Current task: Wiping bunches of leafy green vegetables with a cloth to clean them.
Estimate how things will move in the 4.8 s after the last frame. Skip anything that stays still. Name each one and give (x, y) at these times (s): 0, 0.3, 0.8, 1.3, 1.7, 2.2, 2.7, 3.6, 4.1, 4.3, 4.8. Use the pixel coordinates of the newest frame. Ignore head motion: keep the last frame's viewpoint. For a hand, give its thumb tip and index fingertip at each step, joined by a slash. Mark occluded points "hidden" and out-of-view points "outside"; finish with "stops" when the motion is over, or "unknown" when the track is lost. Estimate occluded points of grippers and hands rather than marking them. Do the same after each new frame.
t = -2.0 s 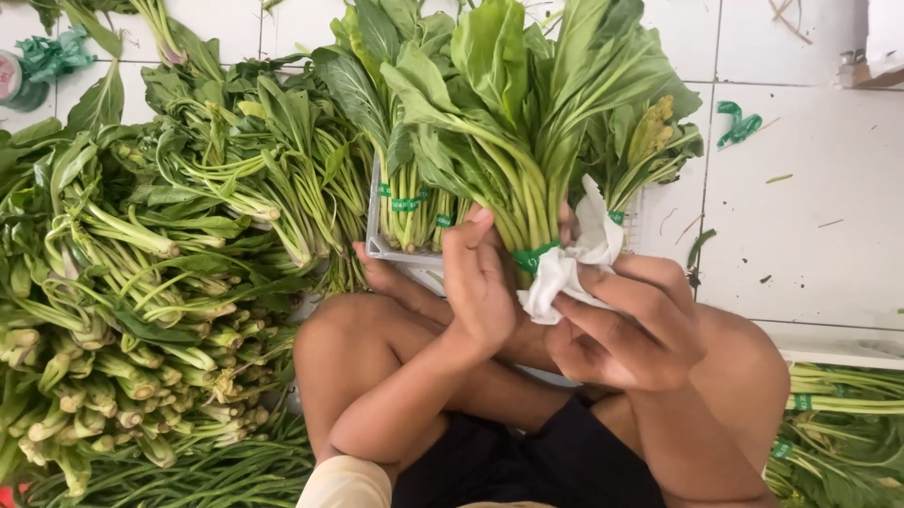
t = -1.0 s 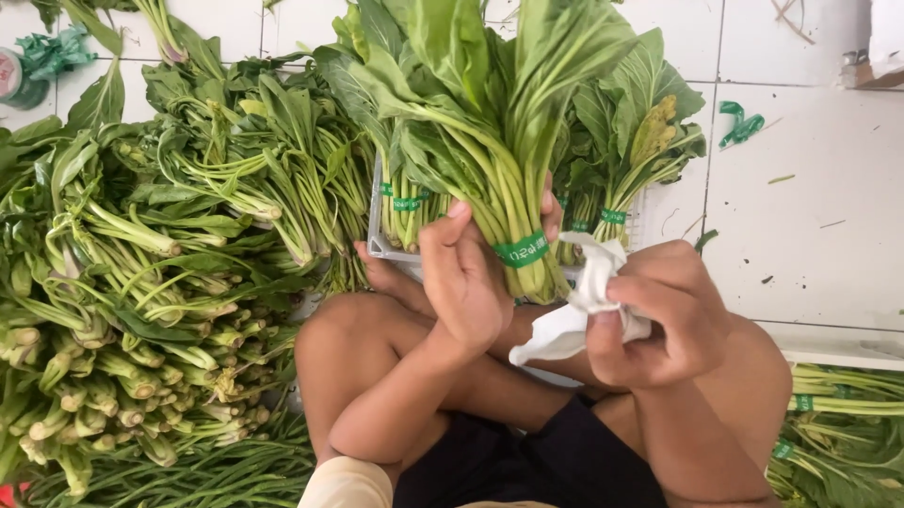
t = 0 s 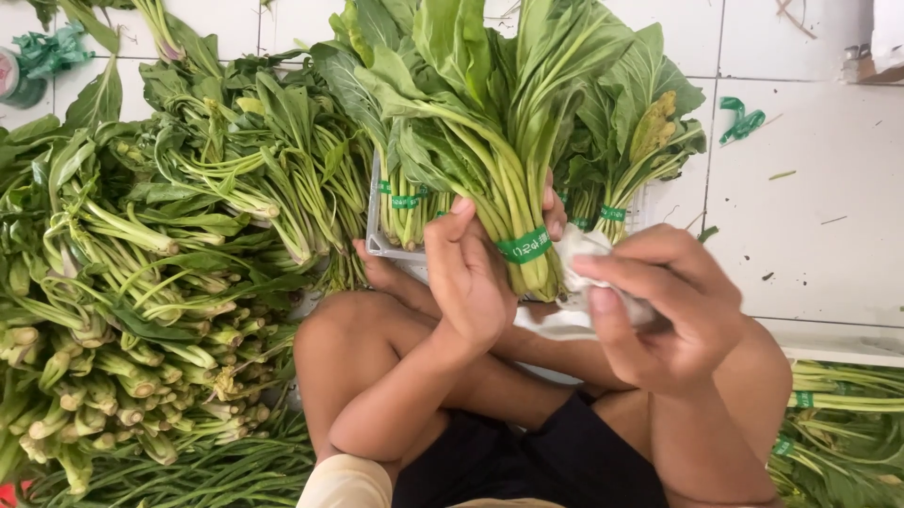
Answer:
banded bunch of greens with a long bright leaf: (492, 135) (483, 135) (470, 128) (543, 153) (520, 156) (547, 165) (555, 167) stops
white cloth: (590, 285) (577, 308) (577, 307) (630, 249) (571, 328) (599, 269) (601, 277) (596, 284) (598, 282) (624, 298) (597, 289)
left hand: (461, 204)/(535, 173) (453, 201)/(525, 169) (447, 199)/(521, 162) (553, 238)/(572, 202) (538, 240)/(561, 233) (547, 225)/(589, 195) (559, 227)/(597, 192) (552, 231)/(583, 214) (558, 237)/(579, 216) (557, 228)/(591, 187) (568, 230)/(603, 184)
right hand: (588, 289)/(589, 260) (575, 322)/(558, 314) (559, 330)/(554, 315) (606, 306)/(694, 215) (597, 372)/(580, 315) (590, 299)/(603, 253) (599, 309)/(597, 268) (592, 293)/(599, 269) (600, 302)/(603, 276) (640, 310)/(633, 303) (598, 302)/(590, 277)

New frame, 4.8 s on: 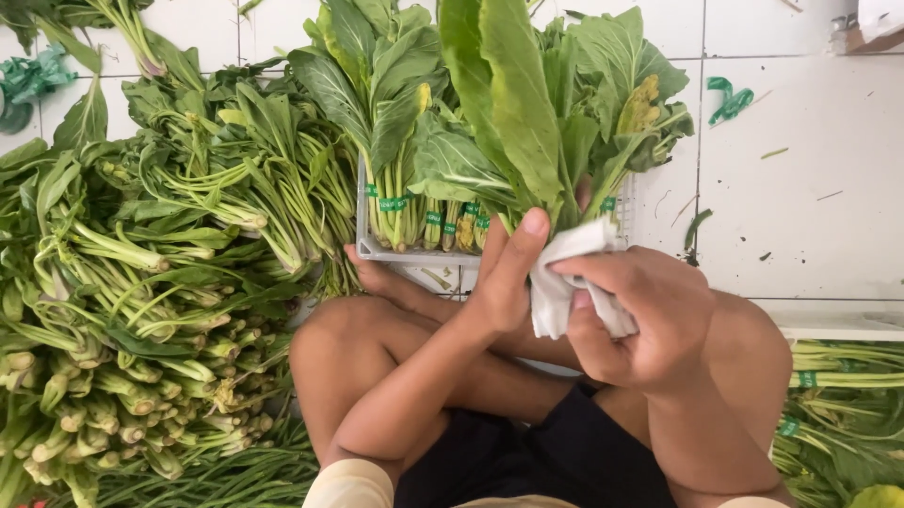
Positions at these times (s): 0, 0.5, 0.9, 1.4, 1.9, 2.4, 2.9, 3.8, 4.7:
banded bunch of greens with a long bright leaf: (525, 158) (452, 139) (451, 129) (411, 135) (426, 143) (503, 163) (393, 149) (476, 156) (394, 149)
white cloth: (572, 279) (561, 288) (523, 248) (583, 263) (494, 283) (623, 245) (511, 230) (556, 250) (486, 271)
left hand: (541, 221)/(575, 173) (447, 174)/(515, 210) (461, 176)/(516, 163) (466, 196)/(470, 202) (447, 228)/(499, 234) (519, 235)/(587, 250) (411, 182)/(491, 177) (493, 210)/(568, 202) (426, 188)/(468, 211)
right hand: (575, 292)/(564, 268) (578, 307)/(572, 330) (520, 290)/(527, 234) (616, 288)/(611, 248) (501, 317)/(506, 300) (651, 247)/(667, 219) (517, 294)/(519, 261) (496, 321)/(535, 330) (517, 301)/(517, 286)

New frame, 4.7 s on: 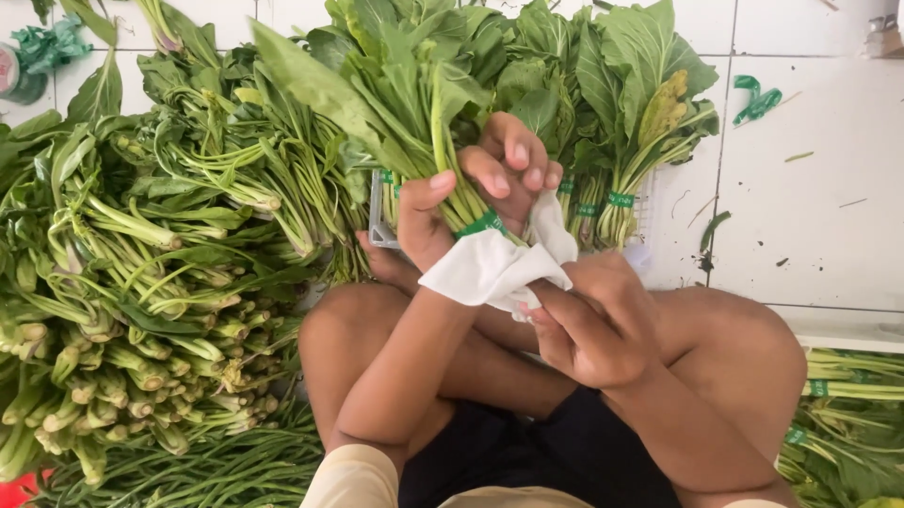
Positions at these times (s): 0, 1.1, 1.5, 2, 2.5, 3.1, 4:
banded bunch of greens with a long bright leaf: (417, 134) (440, 144) (408, 154) (389, 151) (398, 148) (521, 156) (430, 127)
white cloth: (501, 265) (521, 308) (530, 279) (582, 312) (534, 281) (687, 191) (700, 276)
left hand: (447, 177)/(491, 203) (483, 198)/(535, 231) (475, 211)/(532, 228) (425, 191)/(484, 219) (458, 199)/(513, 215) (533, 224)/(599, 187) (480, 182)/(524, 120)
right hand: (532, 297)/(533, 282) (560, 286)/(535, 278) (539, 297)/(523, 275) (591, 288)/(567, 280) (541, 286)/(530, 284) (700, 242)/(707, 173) (670, 312)/(748, 295)

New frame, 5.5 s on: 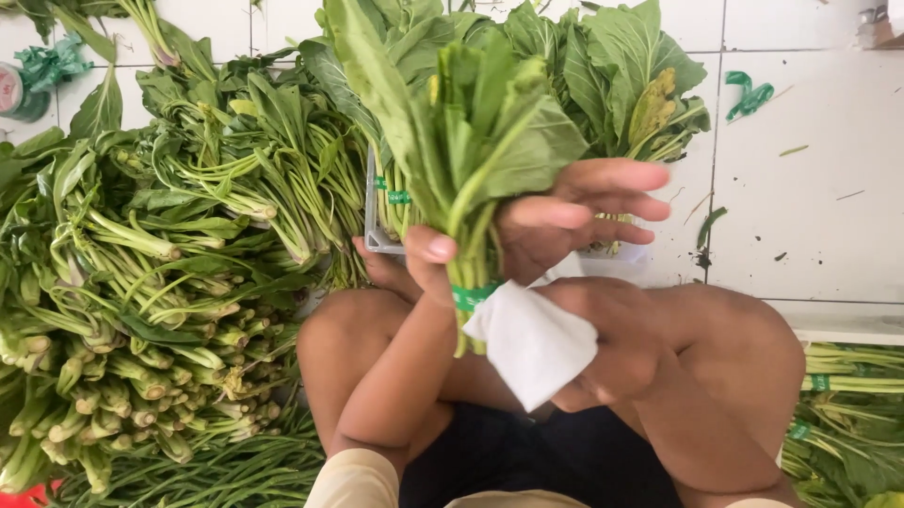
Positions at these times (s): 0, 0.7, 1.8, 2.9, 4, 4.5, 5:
banded bunch of greens with a long bright leaf: (463, 162) (439, 165) (734, 360) outside outside outside outside
white cloth: (530, 339) (509, 324) hidden (709, 369) stops
left hand: (426, 235)/(450, 169) (375, 242)/(414, 217) (746, 496)/(739, 404) outside (840, 423)/(900, 412) (850, 424)/outside (839, 424)/(885, 400)
right hand: (529, 342)/(527, 319) (508, 354)/(489, 316) (764, 364)/(717, 322) outside (866, 452)/outside (889, 441)/(880, 450) (872, 422)/(878, 439)

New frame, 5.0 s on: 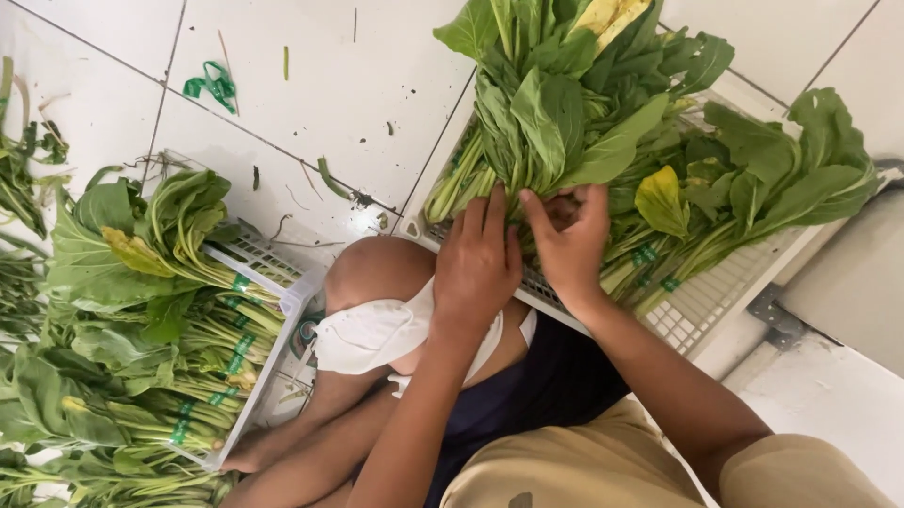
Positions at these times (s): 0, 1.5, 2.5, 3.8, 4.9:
banded bunch of greens with a long bright leaf: (544, 148) (526, 146) (526, 228) (526, 228) hidden
white cloth: (388, 332) (388, 332) (386, 424) outside (179, 478)
left hand: (511, 228)/(498, 184) (481, 237)/(480, 219) (393, 461)/(352, 432) outside (154, 476)/(127, 497)
right hand: (531, 191)/(555, 191) (499, 223)/(516, 233) (386, 451)/(385, 447) outside outside/(123, 504)

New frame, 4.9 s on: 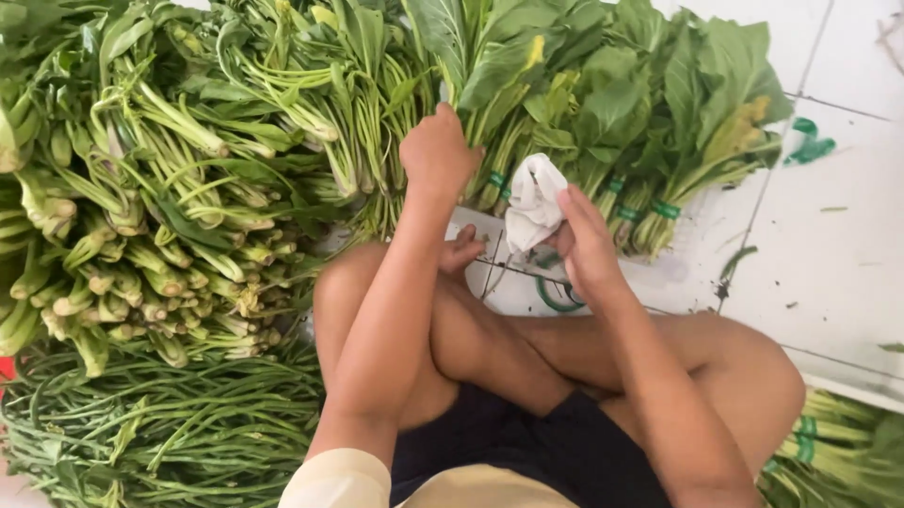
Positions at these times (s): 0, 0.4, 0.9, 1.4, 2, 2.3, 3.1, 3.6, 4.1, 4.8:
white cloth: (534, 205) (531, 208) (536, 214) (573, 212) (575, 250) (569, 286) (562, 260) (560, 266) (555, 269) (541, 305)
banded bunch of greens with a yellow-edged dark leaf: (487, 78) (493, 81) (496, 87) (538, 94) (559, 128) (553, 143) (557, 143) (557, 143) (549, 142) (520, 129)
left hand: (479, 147)/(437, 116) (501, 156)/(451, 150) (512, 155)/(496, 162) (542, 197)/(534, 168) (578, 212)/(567, 190) (585, 204)/(578, 208) (575, 201)/(575, 203) (575, 201)/(575, 214) (570, 197)/(573, 211) (538, 181)/(549, 186)
right hand: (564, 193)/(543, 179) (564, 188)/(547, 176) (560, 194)/(554, 177) (611, 216)/(598, 197) (579, 263)/(584, 238) (583, 284)/(568, 287) (573, 268)/(568, 248) (573, 273)/(563, 256) (567, 274)/(555, 259) (554, 302)/(545, 303)

